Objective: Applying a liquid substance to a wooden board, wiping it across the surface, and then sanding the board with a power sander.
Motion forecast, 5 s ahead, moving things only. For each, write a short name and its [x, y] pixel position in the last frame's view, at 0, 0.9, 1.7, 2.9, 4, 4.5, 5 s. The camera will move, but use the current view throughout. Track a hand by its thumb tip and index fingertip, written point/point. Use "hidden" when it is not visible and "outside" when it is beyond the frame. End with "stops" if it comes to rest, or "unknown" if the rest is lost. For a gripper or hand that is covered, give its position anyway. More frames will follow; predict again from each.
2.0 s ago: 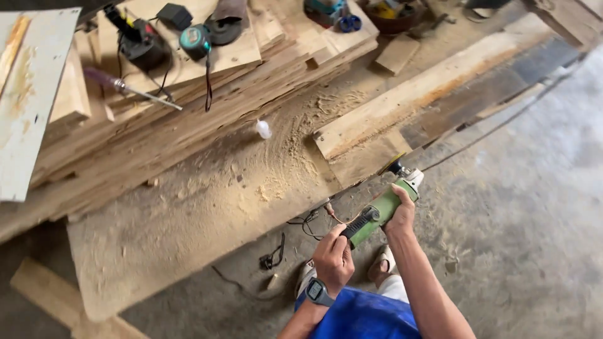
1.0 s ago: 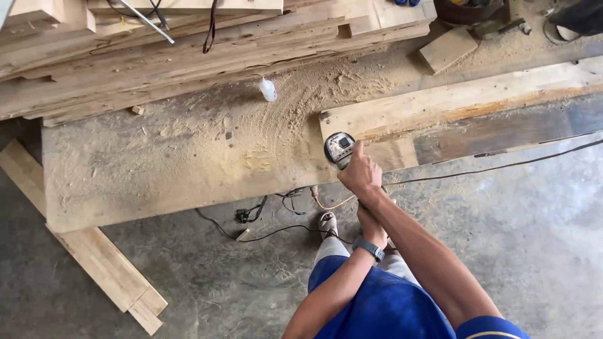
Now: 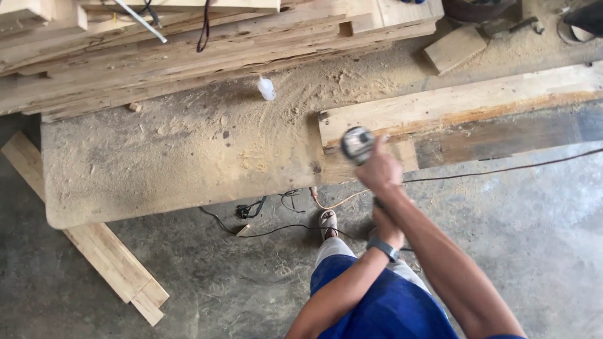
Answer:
green angle grinder with sanding disc: [374, 176] [396, 172] [419, 174] [430, 170] [355, 182] [389, 180] [352, 179]
left hand: [409, 210]/[386, 196] [419, 209]/[400, 195] [437, 209]/[421, 195] [442, 204]/[431, 193] [394, 216]/[384, 204] [412, 215]/[400, 203] [390, 213]/[380, 201]
right hand: [361, 171]/[375, 147] [385, 166]/[406, 142] [407, 163]/[434, 143] [417, 155]/[448, 142] [346, 176]/[356, 155] [376, 172]/[395, 154] [341, 172]/[352, 152]

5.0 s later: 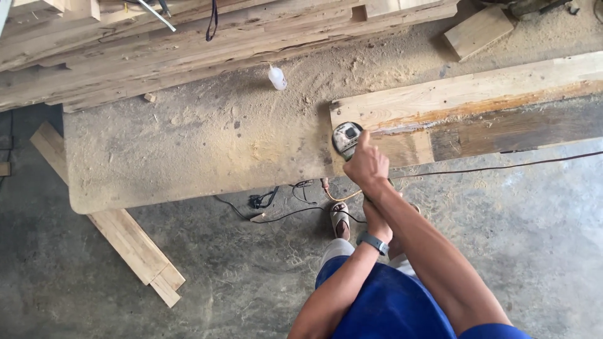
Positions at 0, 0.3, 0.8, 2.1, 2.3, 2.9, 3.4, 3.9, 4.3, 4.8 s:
green angle grinder with sanding disc: [363, 171] [386, 172] [447, 169] [395, 177] [428, 177] [484, 171] [464, 162] [525, 156] [475, 156] [444, 156]
left hand: [402, 207]/[392, 195] [418, 208]/[408, 194] [451, 207]/[442, 191] [438, 229]/[432, 211] [458, 227]/[453, 209] [491, 211]/[483, 195] [503, 207]/[490, 192] [540, 192]/[515, 178] [501, 188]/[479, 179] [491, 192]/[474, 183]
right hand: [352, 165]/[363, 143] [376, 163]/[389, 143] [431, 158]/[470, 141] [389, 171]/[401, 153] [421, 168]/[437, 151] [475, 158]/[511, 143] [461, 151]/[478, 133] [514, 140]/[552, 126] [464, 145]/[493, 126] [443, 149]/[449, 129]

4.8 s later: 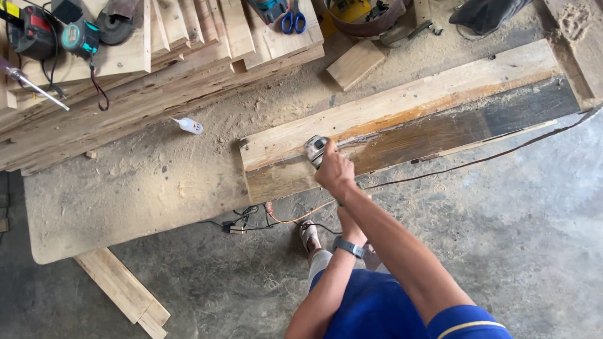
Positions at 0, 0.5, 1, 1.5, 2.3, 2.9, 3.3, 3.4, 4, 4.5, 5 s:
green angle grinder with sanding disc: [333, 176] [403, 160] [364, 171] [305, 184] [417, 158] [392, 161] [324, 181] [329, 179] [413, 160] [466, 143] [411, 154]
left hand: [380, 203]/[371, 196] [433, 193]/[423, 185] [386, 198]/[373, 189] [349, 212]/[340, 201] [444, 192]/[434, 183] [414, 191]/[398, 184] [371, 205]/[358, 198] [377, 204]/[364, 197] [453, 197]/[436, 189] [487, 180]/[466, 172] [431, 186]/[415, 180]
right hand: [324, 170]/[329, 152] [394, 154]/[410, 132] [345, 164]/[372, 141] [294, 178]/[301, 161] [406, 149]/[426, 130] [375, 154]/[402, 136] [312, 177]/[322, 156] [317, 174]/[324, 157] [407, 150]/[420, 131] [451, 134]/[482, 115] [393, 147]/[421, 128]

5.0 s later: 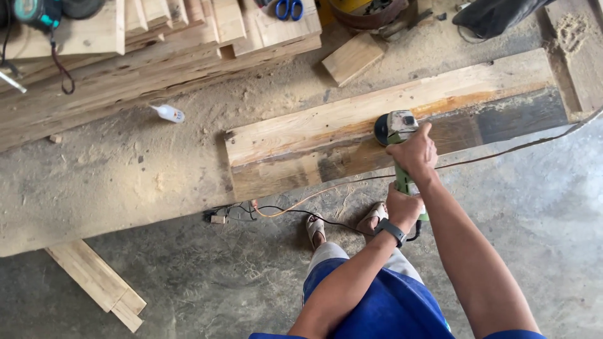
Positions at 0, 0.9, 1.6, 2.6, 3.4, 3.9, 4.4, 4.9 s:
green angle grinder with sanding disc: [406, 160] [400, 167] [481, 151] [324, 195] [412, 178] [397, 175] [314, 196] [389, 179]
left hand: [424, 195]/[408, 186] [439, 202]/[426, 194] [506, 187]/[488, 180] [378, 223]/[364, 215] [439, 216]/[428, 207] [415, 212]/[397, 199] [370, 226]/[359, 214] [422, 213]/[411, 201]
right hand: [389, 153]/[418, 135] [392, 159]/[406, 142] [473, 140]/[501, 123] [312, 196]/[324, 165] [399, 170]/[424, 152] [383, 164]/[412, 151] [304, 195]/[311, 167] [375, 173]/[397, 153]

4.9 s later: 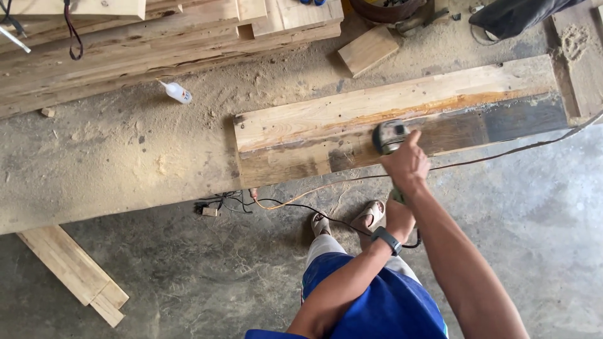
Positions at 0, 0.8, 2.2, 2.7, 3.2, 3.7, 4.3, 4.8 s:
green angle grinder with sanding disc: [398, 169] [302, 182] [360, 179] [273, 188] [326, 181] [266, 183] [305, 180] [261, 178]
left hand: [428, 204]/[416, 192] [364, 213]/[356, 200] [393, 221]/[383, 202] [337, 224]/[330, 206] [364, 215]/[354, 199] [319, 220]/[312, 203] [334, 220]/[328, 203] [311, 222]/[309, 205]
right hand: [386, 162]/[409, 142] [291, 178]/[297, 157] [346, 173]/[373, 147] [263, 181]/[265, 165] [310, 176]/[329, 145] [251, 180]/[261, 153] [286, 173]/[311, 150] [247, 171]/[258, 146]

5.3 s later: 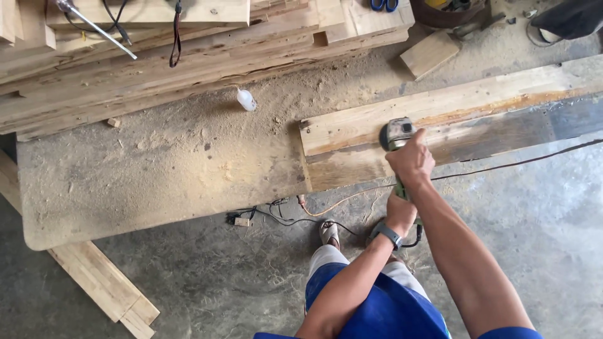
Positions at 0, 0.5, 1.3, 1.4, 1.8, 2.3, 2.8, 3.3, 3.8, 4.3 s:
green angle grinder with sanding disc: [403, 167] [363, 172] [466, 152] [481, 149] [484, 143] [535, 138] [552, 139] [517, 151] [578, 137] [575, 137]
left hand: [428, 208]/[417, 192] [419, 221]/[410, 205] [495, 200]/[480, 188] [506, 195]/[490, 184] [527, 193]/[510, 180] [559, 187]/[538, 176] [572, 175]/[541, 163] [532, 184]/[501, 183] [593, 175]/[576, 167] [598, 171]/[566, 161]
right hand: [393, 158]/[419, 134] [353, 167]/[363, 145] [461, 138]/[483, 123] [476, 136]/[500, 121] [480, 137]/[504, 112] [531, 128]/[555, 111] [539, 125]/[578, 118] [516, 139]/[538, 123] [570, 127]/[599, 116] [560, 124]/[590, 113]

